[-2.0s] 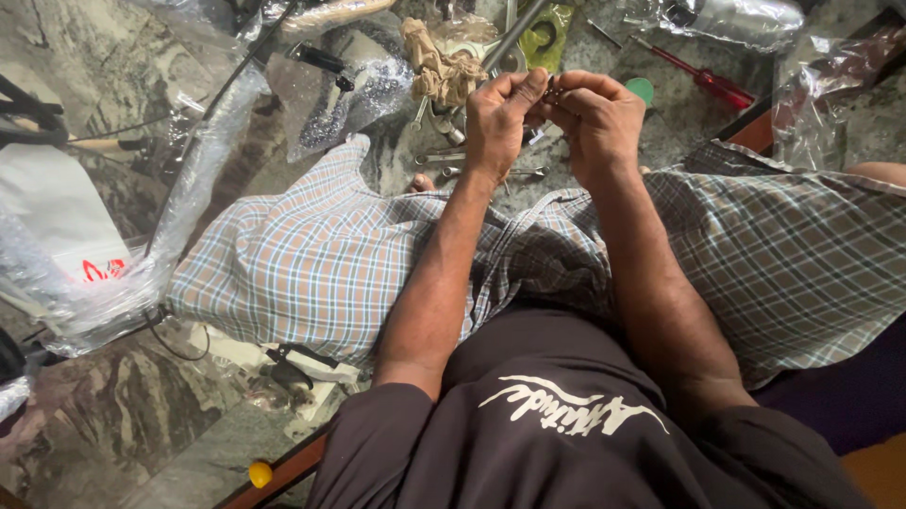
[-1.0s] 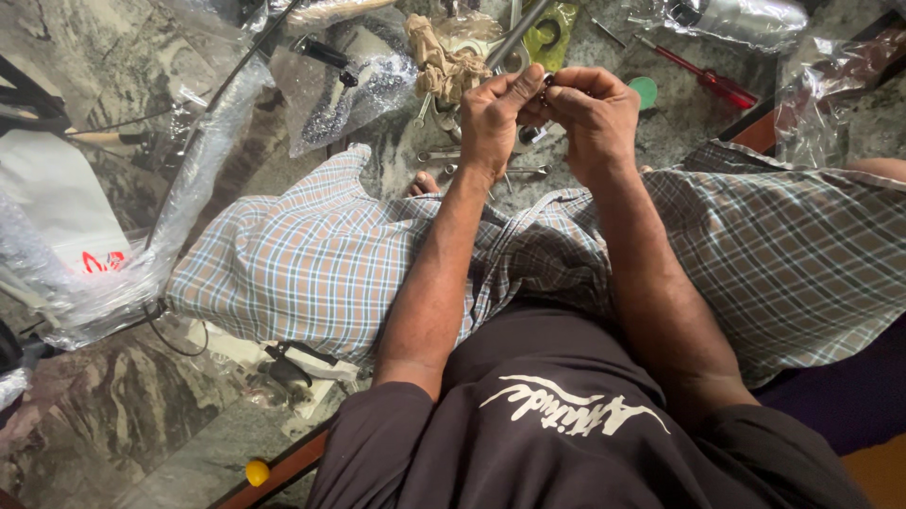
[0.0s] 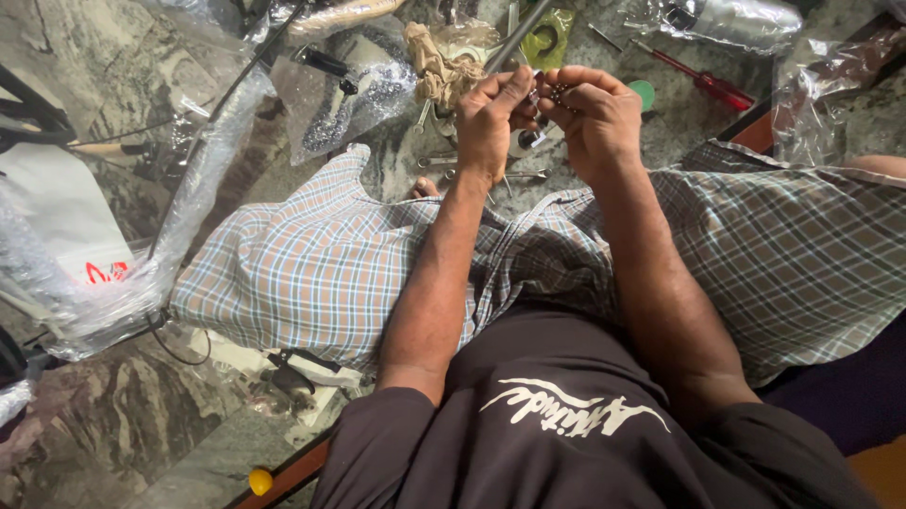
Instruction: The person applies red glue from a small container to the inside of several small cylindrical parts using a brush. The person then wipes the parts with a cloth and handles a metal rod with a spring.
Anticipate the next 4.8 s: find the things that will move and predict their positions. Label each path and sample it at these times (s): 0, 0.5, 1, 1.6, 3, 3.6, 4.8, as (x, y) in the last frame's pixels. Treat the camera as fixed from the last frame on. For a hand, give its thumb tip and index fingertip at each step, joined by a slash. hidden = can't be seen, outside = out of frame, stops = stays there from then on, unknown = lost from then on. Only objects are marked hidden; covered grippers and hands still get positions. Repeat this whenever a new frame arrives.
right hand: (570, 87)/(565, 73) (560, 89)/(560, 77) (552, 95)/(557, 82) (558, 89)/(563, 77) (553, 95)/(557, 81) stops

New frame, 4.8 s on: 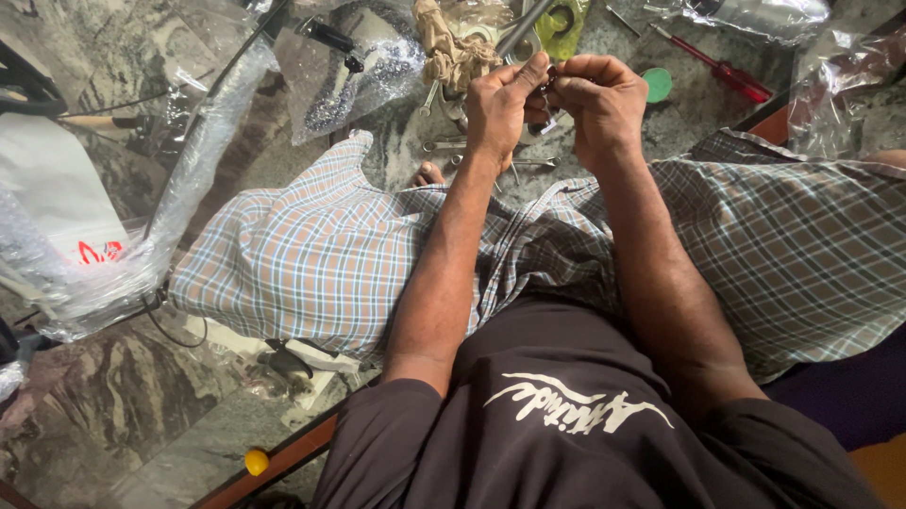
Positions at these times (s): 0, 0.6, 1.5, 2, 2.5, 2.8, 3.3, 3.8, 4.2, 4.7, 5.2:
small metal bearing cup with red grease: (549, 75) (549, 77) (543, 71) (546, 76) (543, 79) (560, 89) (565, 122) (570, 148) stops
small metal bearing cup with red grease: hidden hidden hidden hidden hidden hidden (554, 103) (554, 94) (555, 87) (559, 82) (543, 47)
handful of steel ball bearings: hidden hidden (561, 80) (581, 81) (600, 83) (645, 75) (660, 81) (656, 85) (657, 82) (652, 74) (603, 58)
left hand: (539, 57)/(547, 74) (538, 58)/(549, 74) (531, 46)/(541, 71) (537, 50)/(545, 76) (535, 45)/(544, 71) (565, 70)/(561, 83) (584, 138)/(583, 133) (566, 102)/(571, 92) (561, 97)/(563, 96) (572, 85)/(560, 82) (539, 26)/(546, 47)
right hand: (563, 77)/(571, 68) (560, 78)/(573, 72) (574, 73)/(574, 61) (563, 78)/(571, 67) (617, 61)/(606, 52) (666, 48)/(655, 39) (677, 56)/(675, 45) (672, 60)/(671, 49) (673, 57)/(671, 47) (677, 58)/(663, 38) (609, 60)/(609, 29)

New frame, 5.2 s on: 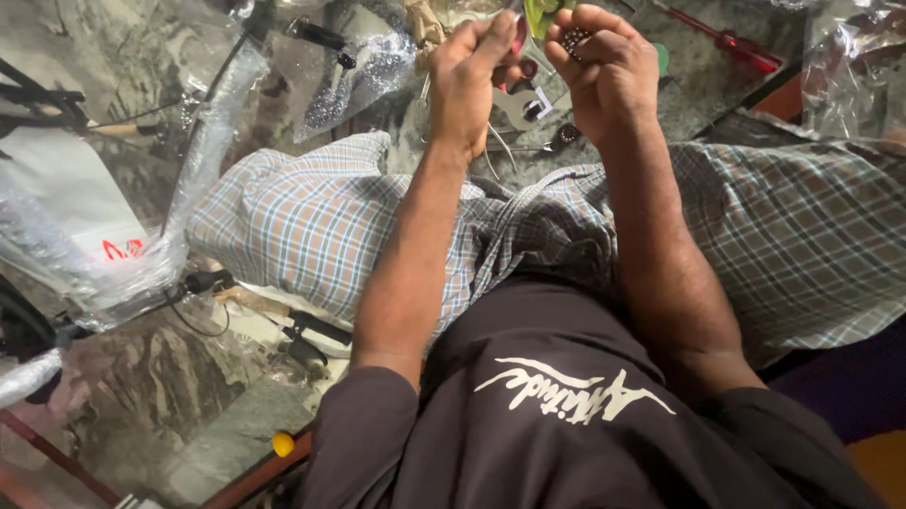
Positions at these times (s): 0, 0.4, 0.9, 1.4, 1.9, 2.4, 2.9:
small metal bearing cup with red grease: (515, 35) (519, 51) (534, 56) (534, 60) (533, 61) (530, 57) (523, 59)
handful of steel ball bearings: (576, 42) (548, 57) hidden hidden hidden hidden (547, 61)
left hand: (501, 16)/(514, 36) (492, 41)/(514, 46) (515, 44)/(531, 45) (519, 44)/(530, 59) (514, 47)/(532, 62) (503, 45)/(525, 58) (500, 45)/(517, 52)
right hand: (582, 44)/(579, 12) (553, 59)/(551, 36) (545, 60)/(550, 43) (546, 63)/(550, 46) (543, 59)/(553, 48) (547, 56)/(555, 42) (553, 57)/(549, 45)

